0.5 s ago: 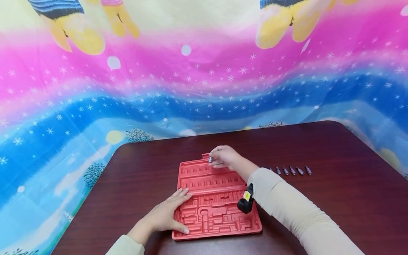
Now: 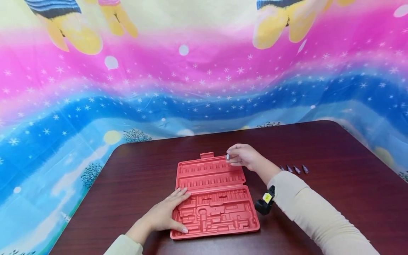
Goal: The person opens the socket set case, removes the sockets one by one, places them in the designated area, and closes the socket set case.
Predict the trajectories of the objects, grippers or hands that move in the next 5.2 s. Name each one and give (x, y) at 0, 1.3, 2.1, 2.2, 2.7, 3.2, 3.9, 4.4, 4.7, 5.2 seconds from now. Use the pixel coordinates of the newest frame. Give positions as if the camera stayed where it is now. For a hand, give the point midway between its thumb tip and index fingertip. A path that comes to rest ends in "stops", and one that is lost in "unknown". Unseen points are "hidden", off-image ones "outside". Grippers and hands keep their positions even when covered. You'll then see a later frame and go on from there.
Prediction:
small silver bit socket: (228, 157) (286, 156) (313, 160) (315, 163) (317, 168) stops
right hand: (229, 152) (288, 151) (313, 156) (314, 158) (317, 164) (315, 167) (314, 166) unknown

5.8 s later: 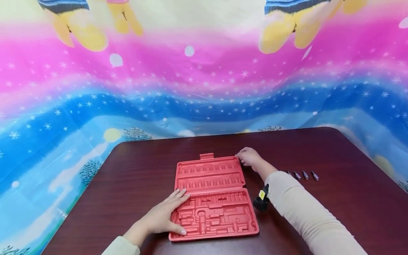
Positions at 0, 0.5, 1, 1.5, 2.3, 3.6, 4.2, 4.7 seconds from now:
red plastic socket set case: (212, 198) (212, 198) (209, 193) (207, 192) (204, 198) (206, 206) stops
right hand: (240, 155) (237, 157) (234, 147) (233, 149) (238, 171) (235, 203) (235, 212) (235, 211)

